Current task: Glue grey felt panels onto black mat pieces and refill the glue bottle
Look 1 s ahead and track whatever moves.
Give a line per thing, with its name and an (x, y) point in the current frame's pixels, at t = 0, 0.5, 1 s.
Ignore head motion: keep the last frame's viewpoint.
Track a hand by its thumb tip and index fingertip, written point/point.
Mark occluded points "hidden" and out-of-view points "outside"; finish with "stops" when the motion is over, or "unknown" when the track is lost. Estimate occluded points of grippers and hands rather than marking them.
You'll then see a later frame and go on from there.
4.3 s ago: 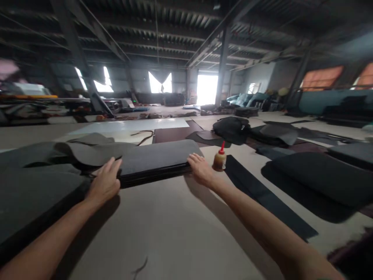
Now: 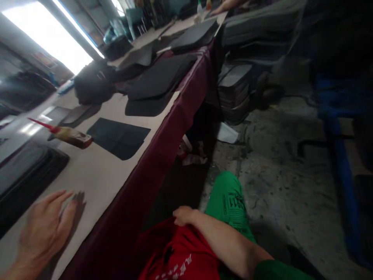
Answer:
left hand: (77, 203)/(76, 193) (128, 177)/(126, 163) (129, 179)/(127, 163)
right hand: (173, 220)/(175, 215) (175, 212)/(177, 208) (174, 209)/(176, 206)

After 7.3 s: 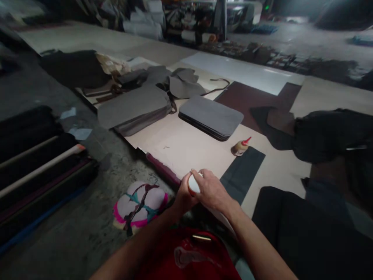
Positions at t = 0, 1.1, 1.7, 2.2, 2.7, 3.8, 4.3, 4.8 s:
white jar lid: (194, 184) (191, 181) (190, 181) (191, 181) (193, 180) (207, 181) (222, 185) (272, 252)
right hand: (198, 192)/(192, 170) (184, 187)/(197, 171) (186, 184)/(194, 182) (187, 187)/(194, 182) (188, 187)/(196, 183) (210, 176)/(203, 176) (236, 183)/(216, 178) (293, 259)/(268, 234)

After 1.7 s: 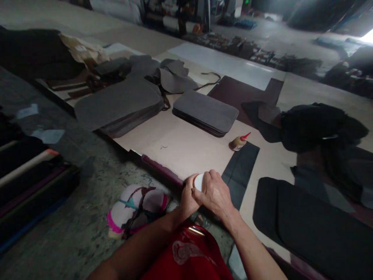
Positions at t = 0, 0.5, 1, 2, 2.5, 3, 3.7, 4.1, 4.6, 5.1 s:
white jar lid: (199, 182) (200, 182) (202, 181) (217, 180) (232, 183) (280, 238) (246, 213) (241, 203) stops
right hand: (196, 186)/(203, 182) (197, 189)/(203, 183) (198, 189)/(205, 184) (221, 176)/(211, 176) (246, 179)/(225, 176) (299, 241)/(274, 223) (255, 211)/(247, 207) (252, 205)/(247, 199) stops

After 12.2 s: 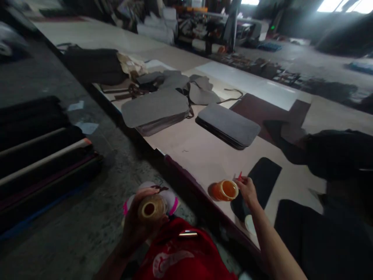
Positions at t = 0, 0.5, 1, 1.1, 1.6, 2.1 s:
small glue squeeze bottle: (151, 210) (154, 193) (151, 191) (151, 192) (150, 208) (156, 207)
red nozzle cap: (240, 177) (228, 177) (227, 177) (228, 177) stops
left hand: (167, 213)/(156, 194) (166, 202)/(158, 174) (163, 202)/(156, 171) (163, 204)/(155, 172) (160, 217)/(154, 193) (165, 216)/(159, 194)
right hand: (236, 179)/(241, 178) (231, 182)/(232, 180) (233, 181)/(230, 179) (234, 179)/(233, 178) (238, 199)/(241, 196) (215, 192)/(235, 187)

